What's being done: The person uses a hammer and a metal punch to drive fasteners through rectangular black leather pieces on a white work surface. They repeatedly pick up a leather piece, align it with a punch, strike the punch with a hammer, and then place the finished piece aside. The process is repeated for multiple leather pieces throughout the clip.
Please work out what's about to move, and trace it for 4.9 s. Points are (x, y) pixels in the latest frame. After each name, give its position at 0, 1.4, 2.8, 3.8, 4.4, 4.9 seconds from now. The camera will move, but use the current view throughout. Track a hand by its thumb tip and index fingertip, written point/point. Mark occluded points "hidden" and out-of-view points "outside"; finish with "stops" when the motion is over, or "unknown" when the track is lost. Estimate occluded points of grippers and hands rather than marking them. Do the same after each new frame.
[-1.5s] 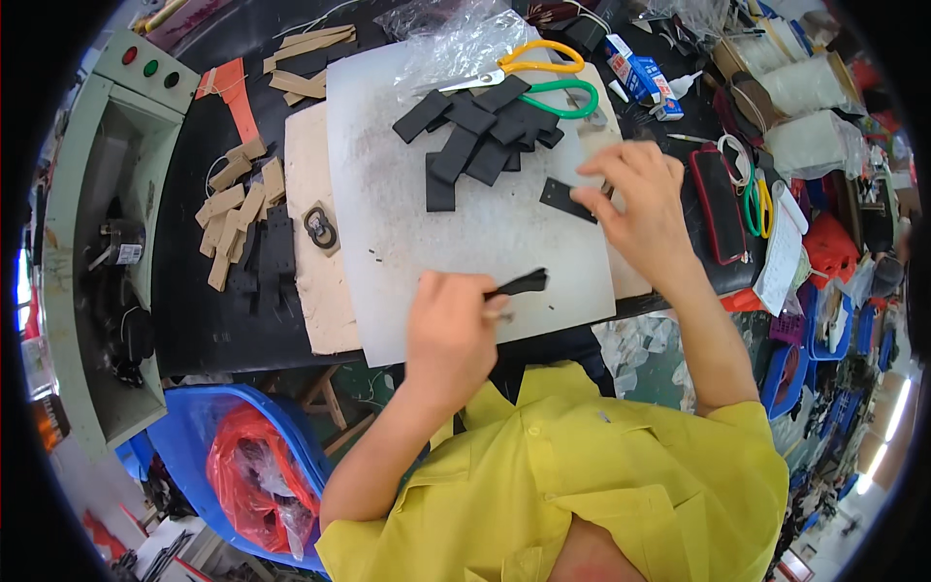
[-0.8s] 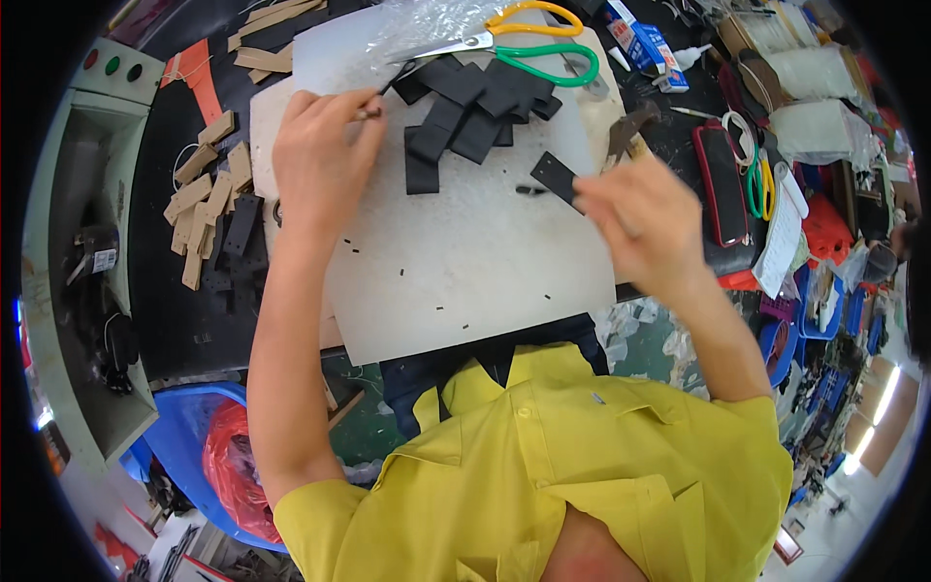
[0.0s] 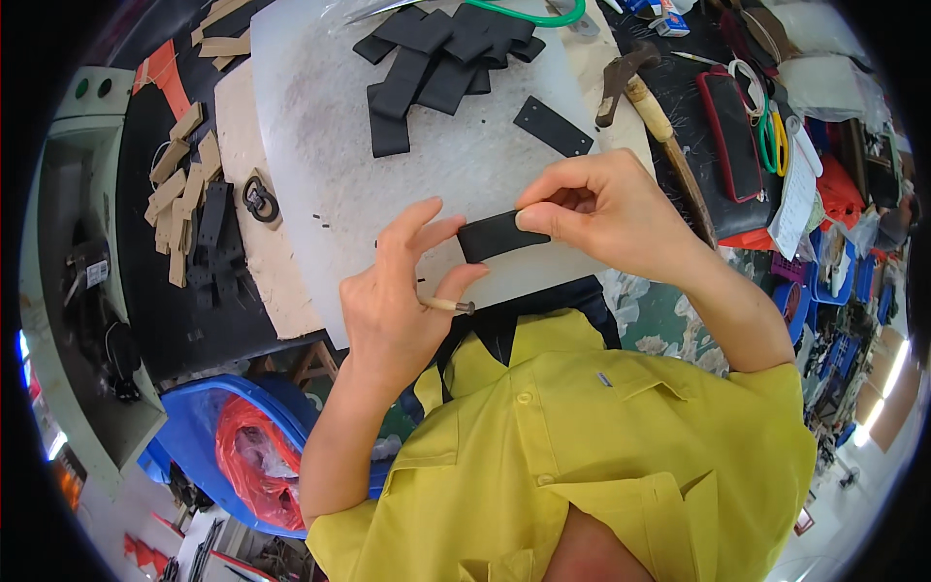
tape-wrapped metal punch: (441, 304) (447, 317) (447, 315) (447, 305) (367, 198) (461, 199)
black rectangular template with holes: (553, 127) (558, 125) (496, 235) (497, 233) (497, 236) (509, 238)
left hand: (478, 267)/(434, 202) (458, 267)/(470, 248) (469, 268)/(472, 247) (460, 263)/(467, 246) (376, 183)/(387, 153) (483, 196)/(483, 201)
right hand: (528, 219)/(528, 212) (572, 156)/(588, 136) (522, 222)/(527, 214) (554, 245)/(545, 231) (556, 249)/(550, 237) (543, 247)/(554, 234)

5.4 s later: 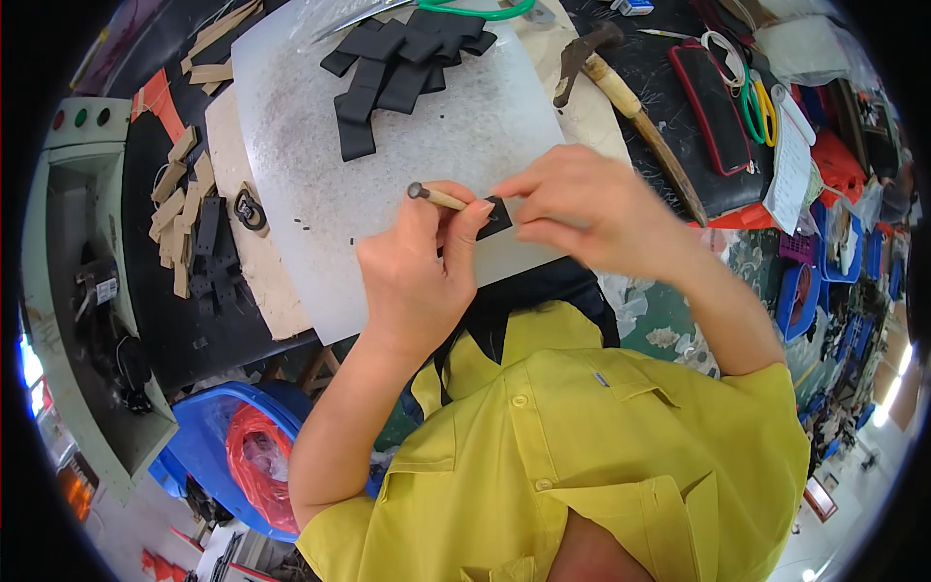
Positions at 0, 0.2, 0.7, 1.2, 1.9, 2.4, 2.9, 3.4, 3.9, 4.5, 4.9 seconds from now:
wooden-handled hammer: (628, 106) (621, 95) (834, 101) (606, 213) (605, 223) (902, 217) (586, 219) (586, 223) (586, 222) (546, 230) (542, 229)
tape-wrapped metal punch: (447, 201) (455, 204) (514, 189) (493, 199) (434, 192) (513, 170) (483, 175) (317, 240) (418, 271) (282, 228) (353, 244)
black rectangular template with holes: (489, 221) (489, 221) (489, 221) (489, 221) (489, 221) (489, 221) (489, 221) (489, 221) (465, 224) (453, 229) (453, 229)
left hand: (479, 203)/(458, 209) (484, 209)/(465, 214) (510, 210)/(488, 217) (496, 209)/(481, 216) (465, 192)/(453, 198) (513, 192)/(491, 198) (488, 194)/(478, 195) (355, 246)/(375, 223) (434, 257)/(435, 242) (334, 210)/(336, 200) (372, 241)/(365, 238)
right hand: (532, 210)/(540, 188) (608, 106)/(618, 82) (804, 181)/(780, 170) (603, 230)/(638, 211) (607, 245)/(618, 212) (889, 169)/(836, 96) (599, 227)/(613, 206) (601, 224)/(608, 205) (602, 220)/(611, 207) (585, 230)/(575, 212) (585, 232)/(573, 208)

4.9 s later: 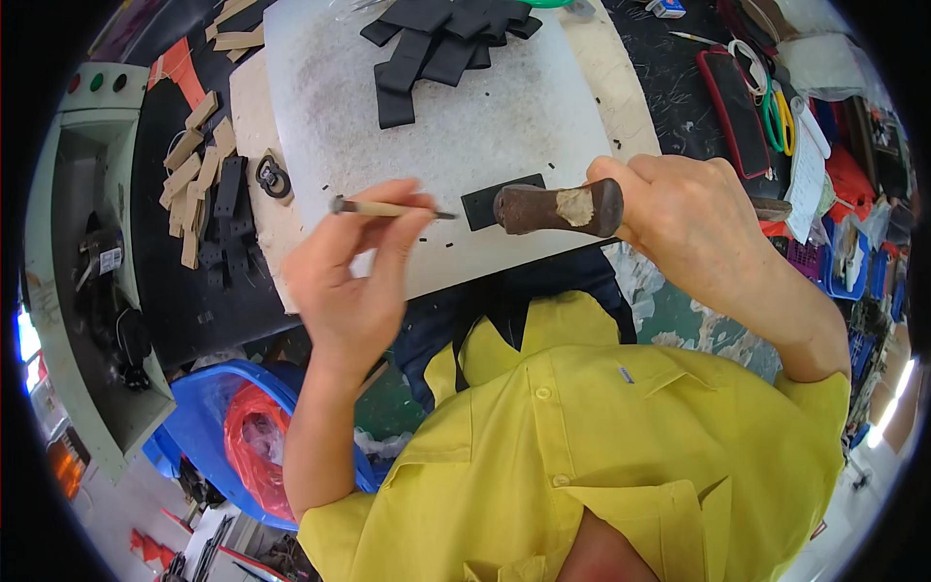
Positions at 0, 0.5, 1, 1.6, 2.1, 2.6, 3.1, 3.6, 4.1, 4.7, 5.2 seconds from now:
wooden-handled hammer: (585, 210) (590, 210) (718, 94) (579, 196) (584, 201) (755, 29) (700, 84) (654, 72) stops
tape-wrapped metal punch: (390, 210) (430, 191) (485, 207) (476, 209) (417, 177) (472, 179) (474, 189) (475, 199) (196, 236) (325, 92) (435, 253)
black rectangular template with holes: (492, 205) (492, 205) (492, 205) (492, 205) (492, 205) (492, 205) (492, 205) (517, 181) (559, 80) stops
black leather rectangle: hidden hidden hidden hidden hidden hidden hidden (499, 197) (209, 204) (224, 204) (224, 204)
black leather rectangle: hidden hidden hidden hidden hidden hidden hidden hidden (462, 14) (436, 279) (504, 197)
black leather rectangle: hidden hidden hidden hidden hidden hidden hidden (407, 60) (407, 60) (373, 45) (474, 209)
left hand: (410, 208)/(402, 205) (456, 197)/(441, 200) (481, 212)/(466, 223) (476, 209)/(461, 215) (440, 180)/(439, 183) (479, 191)/(464, 200) (513, 203)/(491, 188) (453, 210)/(463, 181) (220, 201)/(206, 195) (352, 86)/(351, 74) (457, 234)/(437, 171)
right hand: (621, 218)/(614, 192) (620, 219)/(616, 192) (671, 137)/(682, 115) (605, 204)/(621, 183) (615, 208)/(624, 192) (742, 88)/(744, 90) (684, 82)/(696, 68) (539, 192)/(539, 181) (455, 24)/(461, 5) (514, 303)/(485, 293) (538, 180)/(534, 177)

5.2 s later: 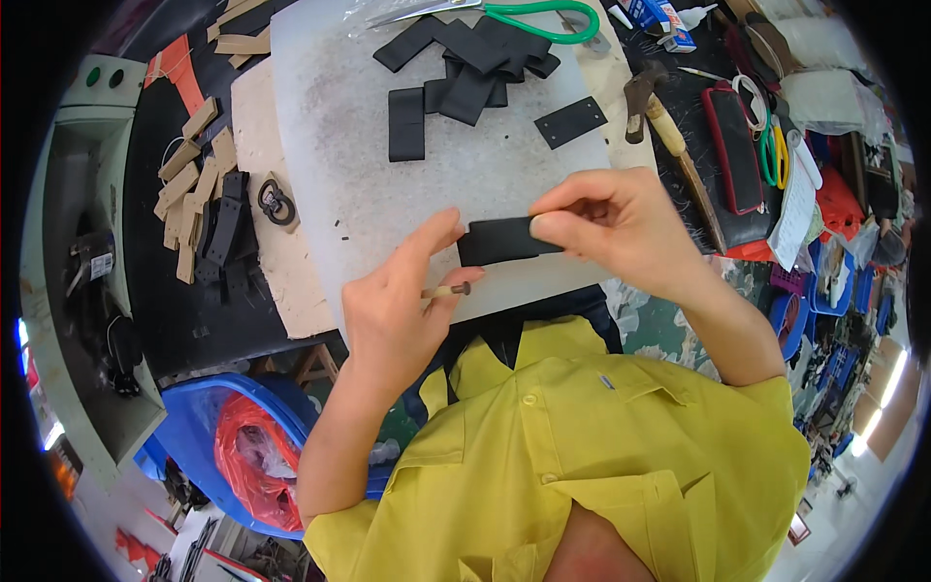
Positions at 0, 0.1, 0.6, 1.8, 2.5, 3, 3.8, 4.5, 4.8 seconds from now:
tape-wrapped metal punch: (441, 291) (439, 297) (453, 307) (445, 302) (456, 308) stops
black rectangular template with holes: (570, 122) (570, 122) (570, 122) (570, 122) (570, 122) (570, 122) (541, 194) (498, 247) (496, 246)
left hand: (461, 270)/(446, 213) (460, 271)/(441, 213) (462, 276)/(467, 254) (474, 276)/(443, 220) (443, 286)/(474, 261) (457, 275)/(476, 258) (466, 274)/(471, 261) stops
right hand: (544, 225)/(539, 219) (526, 231)/(527, 226) (526, 237)/(535, 220) (537, 230)/(534, 222) (554, 227)/(564, 204) (544, 251)/(551, 240) (571, 186)/(562, 177) (525, 236)/(528, 226) (529, 228)/(536, 210)

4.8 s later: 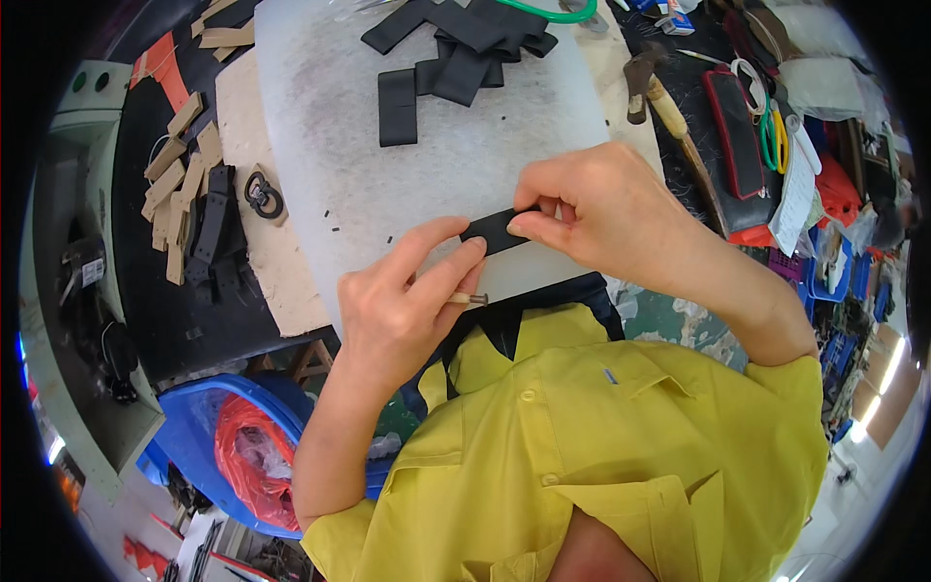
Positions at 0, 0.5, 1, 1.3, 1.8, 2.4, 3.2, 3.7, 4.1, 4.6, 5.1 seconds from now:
wooden-handled hammer: (671, 116) (671, 116) (671, 116) (671, 116) (671, 116) (671, 116) (683, 106) (811, 211) (627, 216) (632, 218) (704, 160)
tape-wrapped metal punch: (460, 298) (454, 302) (455, 292) (449, 295) (419, 192) (470, 200) (510, 207) (514, 204) (518, 202) (469, 194) (520, 185)
black rectangular template with holes: (495, 233) (500, 232) (501, 229) (500, 232) (504, 235) (524, 234) (506, 241) stops
left hand: (467, 266)/(475, 248) (461, 265)/(472, 248) (462, 262)/(470, 245) (460, 264)/(464, 244) (439, 187)/(429, 145) (491, 199)/(489, 199) (531, 211)/(511, 228) (549, 209)/(531, 221) (523, 212)/(512, 216) (498, 195)/(488, 197) (532, 199)/(515, 215)
right hand: (528, 213)/(536, 194) (548, 251)/(546, 225) (542, 245)/(550, 227) (540, 244)/(547, 233) (542, 241)/(549, 234) (544, 243)/(569, 234) (673, 112)/(687, 98) (759, 236)/(785, 224) (639, 238)/(668, 222) (643, 245)/(665, 225) (690, 201)/(723, 184)

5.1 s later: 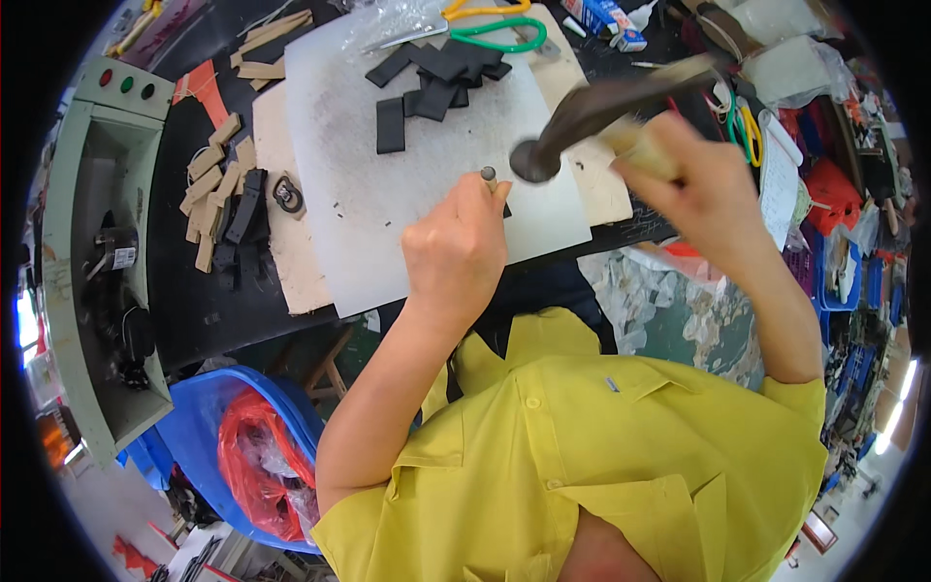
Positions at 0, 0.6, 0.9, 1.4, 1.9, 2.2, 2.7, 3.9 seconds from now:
wooden-handled hammer: (633, 134) (574, 194) (564, 210) (575, 213) (573, 208) (828, 120) (534, 198) (772, 56)
tape-wrapped metal punch: (489, 178) (483, 169) (423, 188) (398, 210) (436, 220) (465, 203) (430, 220) (444, 192)
left hand: (500, 189)/(484, 200) (494, 184)/(485, 184) (446, 186)/(444, 192) (417, 208)/(420, 212) (448, 220)/(436, 228) (462, 217)/(446, 230) (437, 213)/(425, 221) (450, 205)/(440, 213)
right hand: (626, 170)/(654, 150) (603, 207)/(614, 189) (594, 214)/(600, 199) (598, 215)/(603, 203) (598, 213)/(602, 197) (699, 118)/(710, 96) (567, 216)/(574, 195) (705, 48)/(689, 41)

